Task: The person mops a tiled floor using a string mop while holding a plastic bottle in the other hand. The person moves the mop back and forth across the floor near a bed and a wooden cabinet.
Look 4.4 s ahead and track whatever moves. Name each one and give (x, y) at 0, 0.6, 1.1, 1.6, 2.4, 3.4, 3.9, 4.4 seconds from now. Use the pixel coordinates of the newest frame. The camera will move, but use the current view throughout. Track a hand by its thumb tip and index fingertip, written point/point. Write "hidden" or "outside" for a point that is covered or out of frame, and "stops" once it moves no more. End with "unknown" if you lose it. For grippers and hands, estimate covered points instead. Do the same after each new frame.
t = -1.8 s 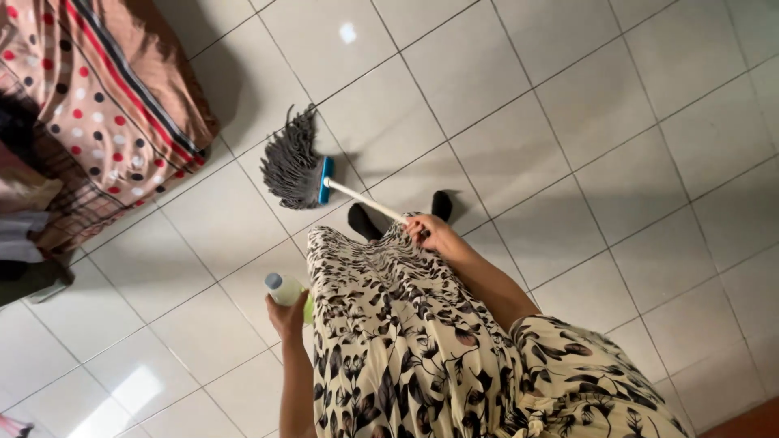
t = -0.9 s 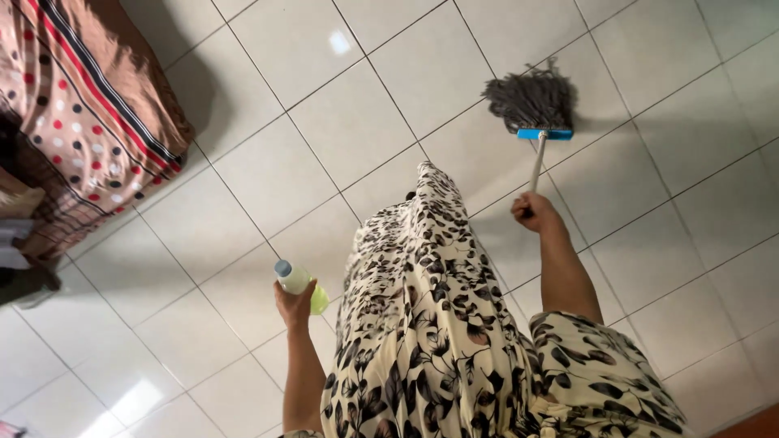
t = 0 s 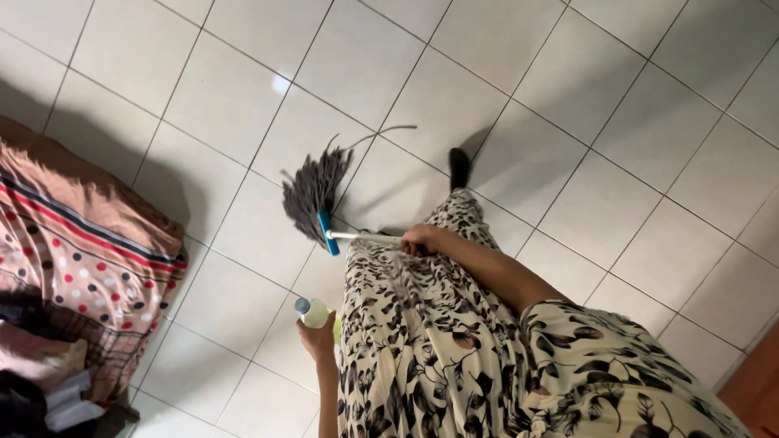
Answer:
gray string mop with blue clamp and white handle: (329, 234) (429, 85) outside (445, 73) outside outside (491, 51) outside
plastic bottle of yellow-green liquid with blue cap: (316, 316) (396, 265) (416, 245) (417, 228) (484, 138) (513, 133) (531, 136) (548, 117)
left hand: (338, 304)/(302, 310) (412, 252)/(374, 260) (437, 237)/(399, 238) (437, 221)/(398, 222) (501, 121)/(463, 140) (533, 119)/(491, 132) (548, 120)/(505, 132) (565, 99)/(521, 121)
right hand: (399, 251)/(403, 253) (522, 105)/(513, 109) (539, 104)/(538, 109) (521, 146)/(533, 144) outside (614, 15)/(614, 33) (573, 36)/(574, 41) outside

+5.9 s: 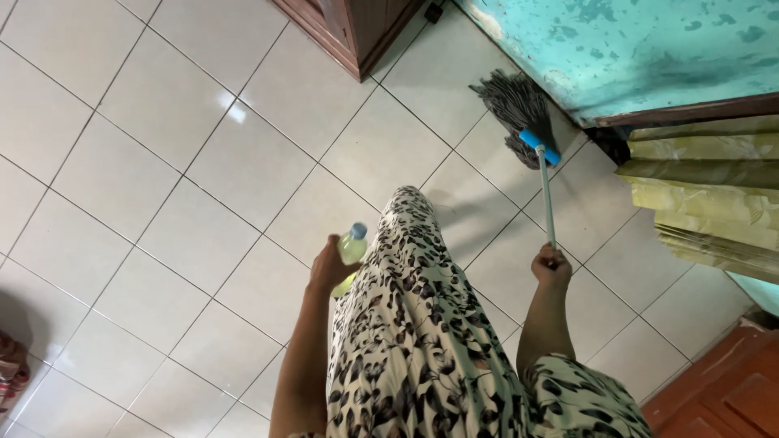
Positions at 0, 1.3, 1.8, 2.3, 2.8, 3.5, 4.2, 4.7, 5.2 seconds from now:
gray string mop with blue clamp and white handle: (539, 148) (481, 119) (407, 103) (313, 210) (303, 282) (374, 106) (518, 97) (375, 154) (327, 271)
plastic bottle of yellow-green liquid with blue cap: (349, 252) (321, 264) (314, 303) (303, 323) (290, 386) (317, 319) (325, 323) (326, 338) (332, 388)
left hand: (364, 266)/(343, 240) (340, 269)/(309, 252) (334, 303)/(303, 295) (321, 322)/(291, 315) (308, 383)/(275, 381) (335, 312)/(303, 314) (345, 317)/(311, 317) (344, 336)/(311, 332) (349, 383)/(317, 380)
right hand: (557, 244)/(548, 239) (472, 231)/(472, 229) (455, 215)/(453, 217) (398, 292)/(398, 282) (363, 288)/(367, 290) (462, 137)/(451, 143) (538, 200)/(534, 205) (424, 251)/(428, 249) (413, 297)/(412, 296)

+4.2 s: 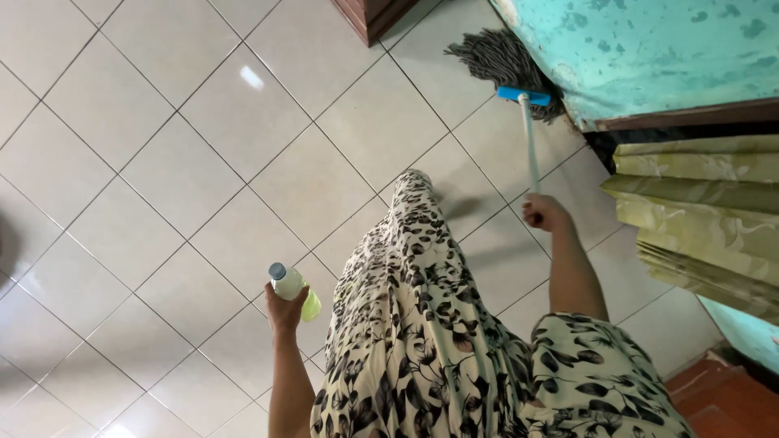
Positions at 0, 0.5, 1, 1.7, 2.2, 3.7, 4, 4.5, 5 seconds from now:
gray string mop with blue clamp and white handle: (523, 97) (372, 130) (306, 240) (353, 164) (467, 133) (331, 227) (329, 184) (410, 113) (486, 178)
plastic bottle of yellow-green liquid with blue cap: (292, 287) (290, 302) (289, 354) (277, 328) (267, 325) (310, 309) (297, 316) (278, 287) (274, 277)
left hand: (312, 285)/(279, 279) (308, 303)/(277, 295) (306, 351)/(275, 344) (296, 328)/(264, 321) (286, 328)/(253, 316) (327, 304)/(296, 301) (316, 313)/(284, 308) (295, 289)/(262, 281) (290, 280)/(258, 267)
right hand: (527, 204)/(522, 208) (405, 236)/(410, 236) (387, 280)/(386, 279) (450, 193)/(445, 198) (538, 207)/(528, 202) (396, 252)/(402, 252) (421, 205)/(420, 211) (505, 182)/(491, 184) (545, 250)/(534, 247)

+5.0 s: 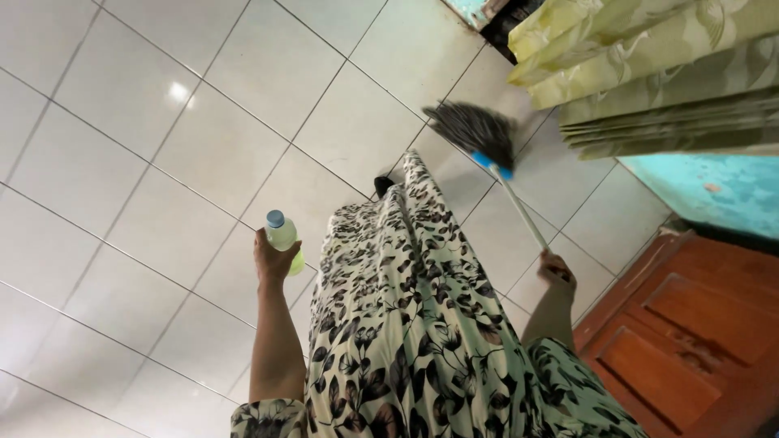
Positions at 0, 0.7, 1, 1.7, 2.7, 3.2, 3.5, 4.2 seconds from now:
gray string mop with blue clamp and white handle: (493, 167) (478, 105) (399, 71) (411, 88) (491, 142) (493, 170) (477, 114) (366, 57)
plastic bottle of yellow-green liquid with blue cap: (284, 237) (272, 243) (257, 252) (311, 301) (246, 232) (245, 274) (280, 262) (282, 271)
left hand: (301, 241)/(268, 226) (290, 245)/(257, 233) (279, 252)/(243, 244) (326, 305)/(296, 287) (267, 239)/(228, 224) (269, 278)/(231, 264) (299, 269)/(266, 253) (301, 280)/(270, 259)
right hand: (544, 238)/(534, 235) (443, 178)/(445, 179) (401, 191)/(408, 185) (433, 172)/(432, 174) (527, 197)/(532, 202) (465, 201)/(476, 202) (433, 189)/(437, 192) (399, 147)/(395, 151)

